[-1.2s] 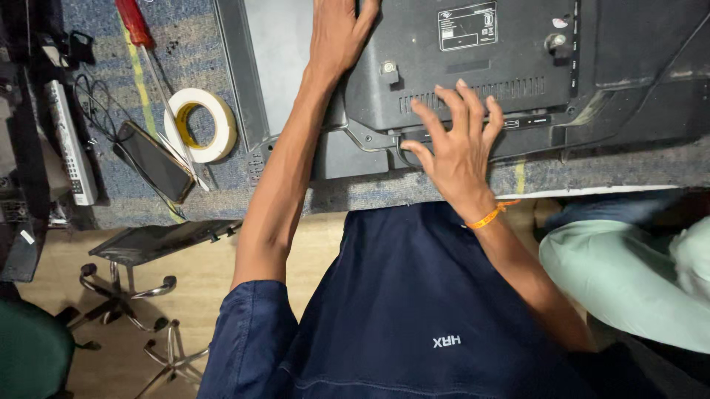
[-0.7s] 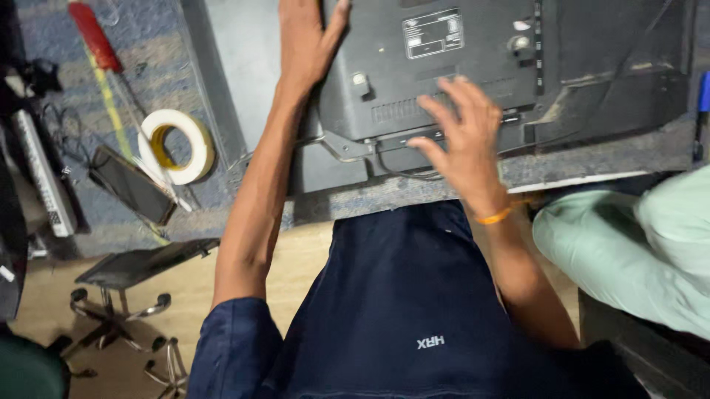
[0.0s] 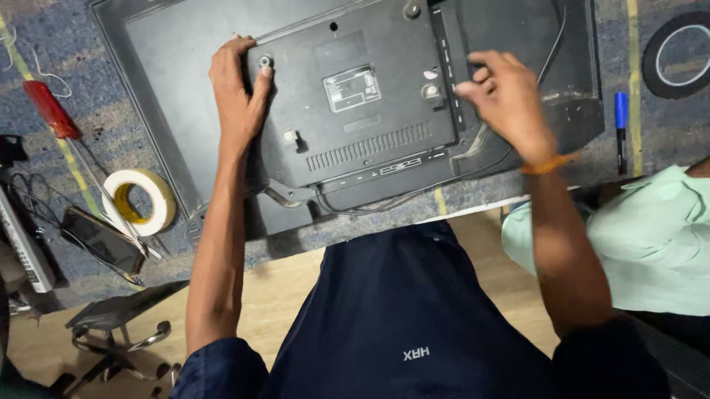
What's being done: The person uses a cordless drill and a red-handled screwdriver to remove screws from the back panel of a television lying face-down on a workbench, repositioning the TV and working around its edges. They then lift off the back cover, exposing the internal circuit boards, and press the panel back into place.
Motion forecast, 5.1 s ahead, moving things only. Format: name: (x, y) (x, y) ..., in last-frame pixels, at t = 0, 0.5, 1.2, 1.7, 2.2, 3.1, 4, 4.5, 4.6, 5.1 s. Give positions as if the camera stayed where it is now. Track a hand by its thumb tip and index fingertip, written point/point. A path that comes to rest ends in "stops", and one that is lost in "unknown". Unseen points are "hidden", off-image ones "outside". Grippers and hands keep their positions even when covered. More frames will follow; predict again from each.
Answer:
black TV back cover: (353, 83) (353, 84) (354, 71) (346, 74) (343, 73) (344, 66) (361, 70) (372, 74) (370, 74) (365, 79)
left hand: (268, 68)/(250, 44) (263, 72)/(238, 41) (241, 103)/(224, 72) unknown
right hand: (458, 101)/(470, 71) (452, 94)/(477, 71) (268, 88)/(258, 36) (264, 91)/(251, 47) (257, 85)/(252, 56) (322, 142)/(327, 98) (467, 105)/(478, 83) (382, 199)/(390, 173) (379, 218)/(396, 176) (375, 223)/(398, 177)

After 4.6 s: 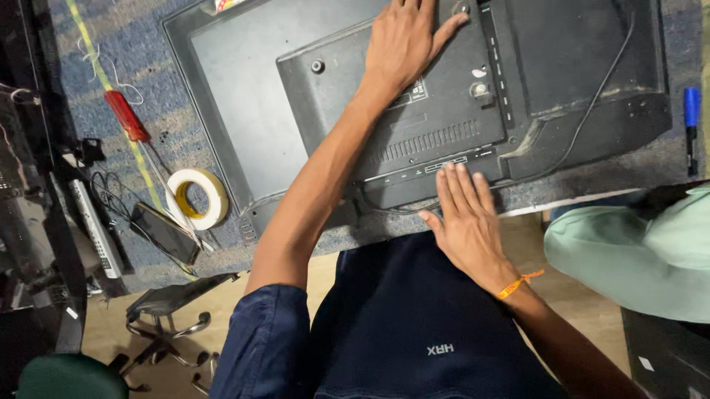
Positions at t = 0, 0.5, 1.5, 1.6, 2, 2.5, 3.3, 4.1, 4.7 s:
black TV back cover: (416, 72) (410, 78) (398, 76) (398, 78) (396, 81) (401, 82) (411, 98) (409, 85) (417, 96)
black power cord: (566, 153) (566, 153) (566, 153) (566, 153) (566, 153) (552, 126) (571, 121) stops
left hand: (463, 18)/(428, 4) (467, 20)/(430, 16) (495, 8)/outside (489, 2)/outside (483, 0)/(447, 5) (491, 11)/outside (419, 178)/(398, 128) (422, 181)/(365, 144) (371, 199)/(306, 173)
right hand: (421, 215)/(440, 174) (417, 220)/(441, 175) (507, 137)/(530, 109) (505, 122)/(530, 111) (497, 97)/(528, 90) (496, 84)/(525, 76) (457, 176)/(479, 83) (459, 174)/(484, 99) (464, 168)/(492, 95)

